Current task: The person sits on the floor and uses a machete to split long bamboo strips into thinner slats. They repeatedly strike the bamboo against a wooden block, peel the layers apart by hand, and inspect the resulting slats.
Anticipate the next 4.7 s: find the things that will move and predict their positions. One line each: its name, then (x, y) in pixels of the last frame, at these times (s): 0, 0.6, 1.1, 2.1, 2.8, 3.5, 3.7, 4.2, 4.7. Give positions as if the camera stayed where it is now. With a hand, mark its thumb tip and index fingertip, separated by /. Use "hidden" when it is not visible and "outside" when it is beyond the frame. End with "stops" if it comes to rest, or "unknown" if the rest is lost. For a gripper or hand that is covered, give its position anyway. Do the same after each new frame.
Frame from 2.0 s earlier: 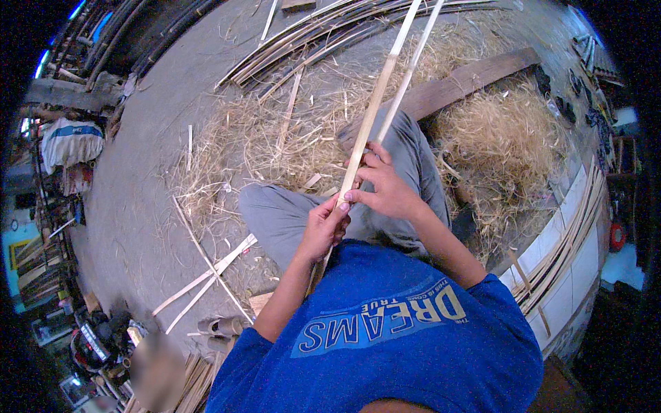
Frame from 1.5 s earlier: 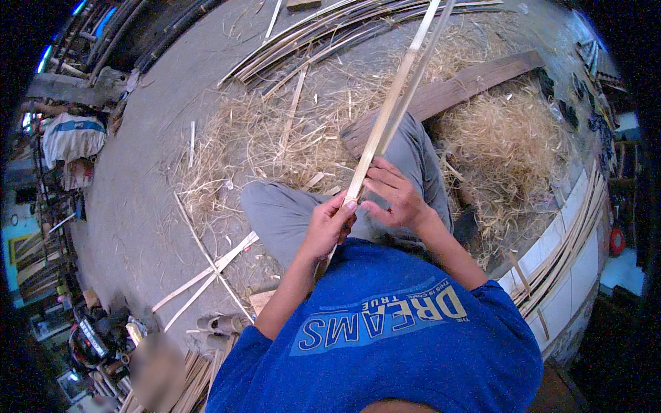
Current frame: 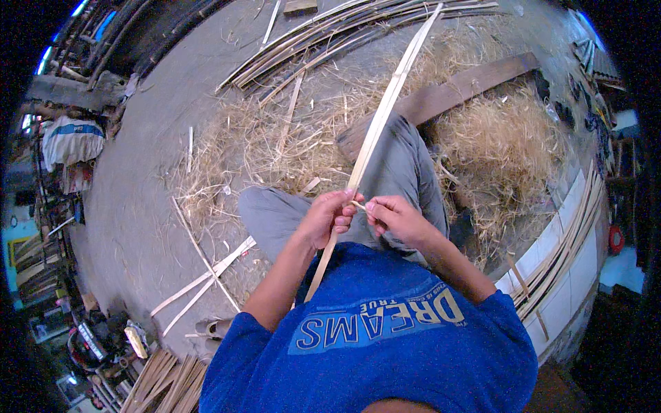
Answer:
bunch of pale bamboo slats: (362, 165) (344, 154) (359, 149) (395, 147) (397, 149) stops
left hand: (351, 193)/(359, 200) (342, 190)/(343, 200) (352, 185)/(352, 196) (400, 148)/(398, 159) (397, 151)/(398, 162) (395, 154)/(397, 163) stops
right hand: (369, 206)/(373, 218) (364, 211)/(362, 191) (371, 194)/(368, 187) (402, 155)/(402, 161) (399, 153)/(401, 164) (396, 160)/(397, 177) (403, 154)/(406, 156) (408, 154)/(407, 152) (405, 164)/(409, 162)

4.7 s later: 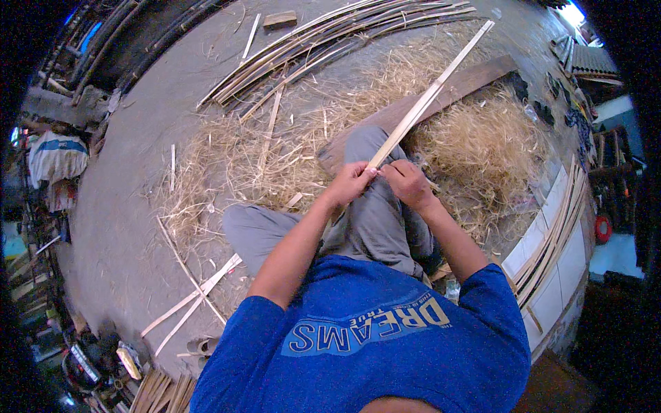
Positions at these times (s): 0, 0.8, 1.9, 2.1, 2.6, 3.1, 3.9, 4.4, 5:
bunch of pale bamboo slats: (374, 165) (373, 168) (388, 172) (387, 176) (390, 175) (397, 179) (394, 178) stops
left hand: (376, 170)/(380, 174) (374, 171)/(373, 180) (404, 158)/(398, 151) (406, 164)/(399, 154) (409, 162)/(405, 151) (423, 159)/(423, 158) (401, 133)/(410, 153) (407, 142)/(414, 161) (384, 184)/(387, 171)
right hand: (385, 176)/(389, 173) (371, 187)/(376, 190) (370, 197)/(365, 191) (378, 191)/(379, 186) (391, 187)/(390, 184) (396, 189)/(394, 186) (386, 194)/(388, 186) (391, 186)/(396, 176) (404, 180)/(414, 169)

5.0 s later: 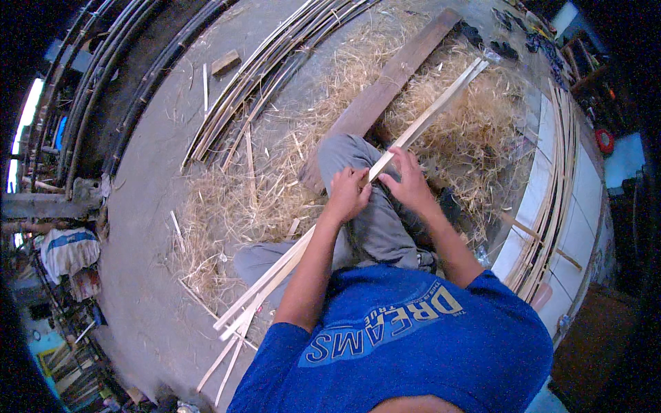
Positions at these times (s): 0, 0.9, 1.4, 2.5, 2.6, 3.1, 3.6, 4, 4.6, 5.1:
bunch of pale bamboo slats: (372, 173) (368, 179) (368, 176) (370, 175) (370, 173) (386, 160) (393, 154) (404, 157) (452, 131) (561, 244)
left hand: (367, 185)/(365, 171) (365, 172)/(364, 177) (362, 173)/(358, 174) (356, 177)/(354, 178) (357, 179)/(355, 182) (353, 178)/(350, 184) (350, 181)/(347, 187) (348, 196)/(338, 197) (436, 115)/(433, 79) (258, 193)/(262, 192)
right hand: (384, 174)/(390, 160) (374, 184)/(372, 169) (376, 181)/(374, 161) (420, 119)/(419, 120) (417, 119)/(416, 120) (417, 118)/(410, 118) (420, 122)/(419, 117) (438, 122)/(455, 114) (420, 160)/(414, 158) (566, 226)/(557, 233)

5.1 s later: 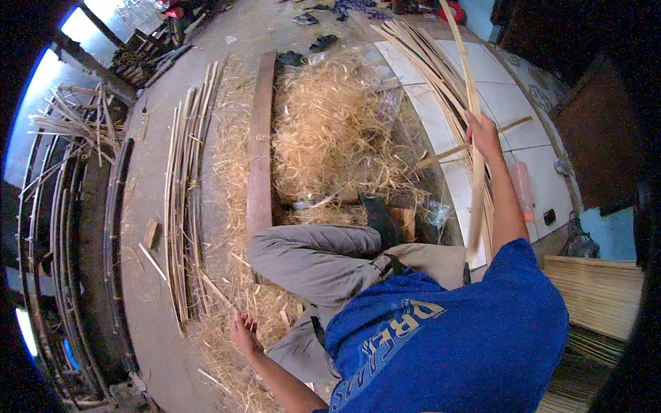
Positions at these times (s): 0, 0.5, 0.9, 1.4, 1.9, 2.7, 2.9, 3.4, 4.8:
bunch of pale bamboo slats: (477, 129) (485, 147) hidden hidden hidden hidden hidden hidden hidden
bunch of bamboo slats with one dark-skinned strip: outside outside outside outside (317, 408) (244, 402) outside outside outside
left hand: (236, 315)/(239, 312) (256, 334)/(261, 335) (290, 384)/(290, 387) (313, 377)/(317, 374) (301, 373)/(305, 369) (243, 408)/(240, 403) (223, 406)/(220, 402) outside/(266, 412) outside/(201, 407)
right hand: (465, 114)/(466, 126) (482, 156)/(492, 153) (372, 160)/(372, 144) (336, 177)/(335, 166) (368, 184)/(365, 173) (372, 177)/(369, 169) (354, 178)/(350, 171) (353, 179)/(348, 175) (328, 206)/(325, 205)

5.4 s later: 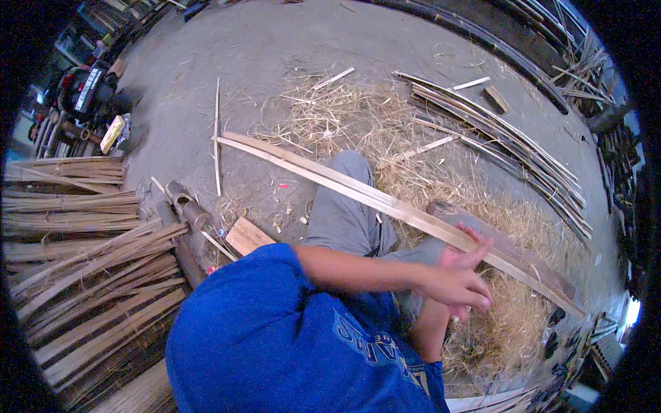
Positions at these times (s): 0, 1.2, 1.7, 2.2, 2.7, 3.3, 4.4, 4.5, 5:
bunch of bamboo slats with one dark-skinned strip: (403, 212) (448, 241) (452, 225) (470, 197) (499, 219) (495, 203) (477, 221) (480, 222) (481, 216)
left hand: (483, 296)/(485, 296) (332, 201)/(332, 192) (328, 197)/(332, 190) (340, 191)/(338, 184) (328, 198)/(326, 190) (335, 198)/(332, 191) (337, 207)/(333, 199) stops
right hand: (491, 240)/(475, 232) (522, 297)/(512, 262) (491, 260)/(486, 251) (507, 292)/(490, 278) (517, 218)/(512, 208) (529, 206)/(514, 211) (496, 228)/(493, 231) (500, 231)/(496, 235) (508, 231)/(514, 232)

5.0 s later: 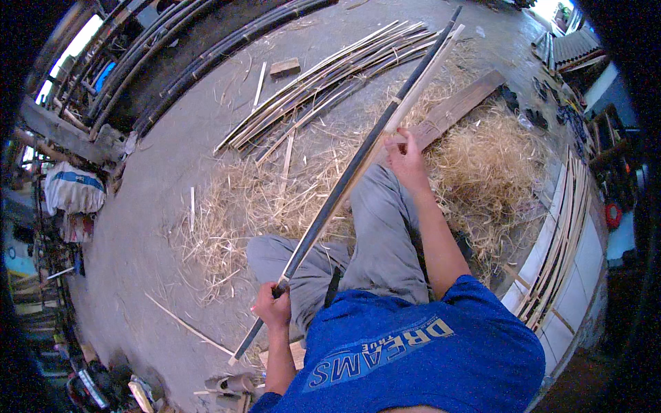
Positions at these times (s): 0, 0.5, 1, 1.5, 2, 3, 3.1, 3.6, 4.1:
bunch of bamboo slats with one dark-skinned strip: (351, 176) (352, 180) (363, 160) (366, 184) (348, 184) (190, 223) (181, 274) (207, 242) (340, 201)
left hand: (283, 287)/(276, 287) (287, 285)/(278, 287) (277, 288)/(269, 288) (265, 288)/(257, 288) (277, 284)/(267, 283) (239, 268)/(235, 271) (236, 278)/(235, 281) (246, 270)/(248, 278) (307, 277)/(300, 280)
right hand: (391, 141)/(397, 133) (411, 131)/(411, 126) (391, 151)/(395, 141) (396, 166)/(400, 162) (433, 142)/(432, 144) unknown

